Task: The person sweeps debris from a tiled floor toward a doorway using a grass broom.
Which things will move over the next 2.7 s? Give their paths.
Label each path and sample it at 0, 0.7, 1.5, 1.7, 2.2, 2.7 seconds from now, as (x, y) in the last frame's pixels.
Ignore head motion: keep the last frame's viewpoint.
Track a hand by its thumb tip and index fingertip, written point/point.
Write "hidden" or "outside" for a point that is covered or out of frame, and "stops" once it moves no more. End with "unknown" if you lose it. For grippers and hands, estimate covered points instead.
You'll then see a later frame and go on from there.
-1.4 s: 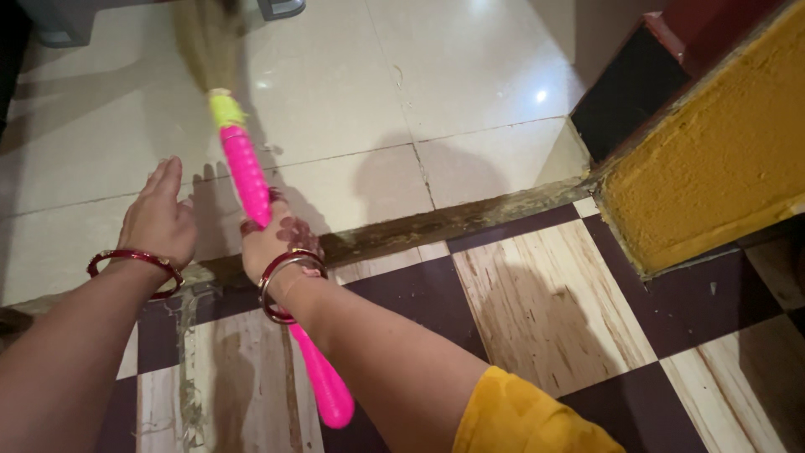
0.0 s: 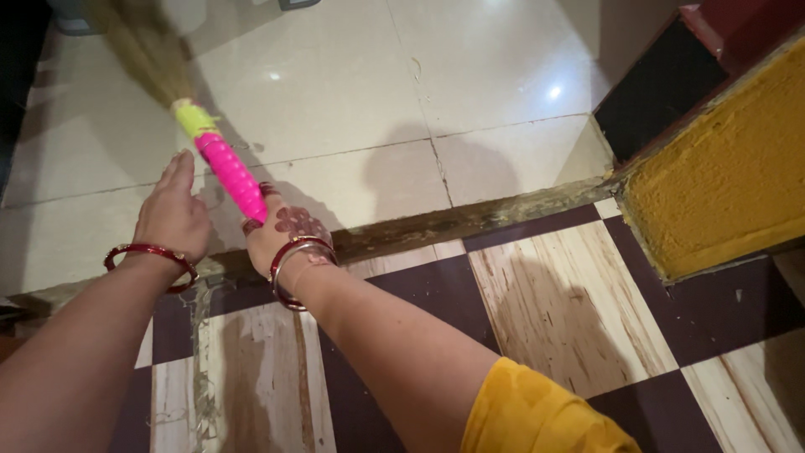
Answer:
grass broom with pink handle: (205, 136) (238, 132) (257, 150) (281, 169) (336, 171) (401, 188)
left hand: (192, 201)/(183, 150) (202, 193)/(191, 149) (229, 189)/(221, 143) (260, 193)/(252, 150) (374, 200)/(317, 169) (446, 218)/(373, 186)
right hand: (248, 222)/(267, 199) (266, 232)/(291, 205) (305, 246)/(323, 226) (333, 265)/(345, 240) (393, 275)/(409, 239) (443, 285)/(466, 244)

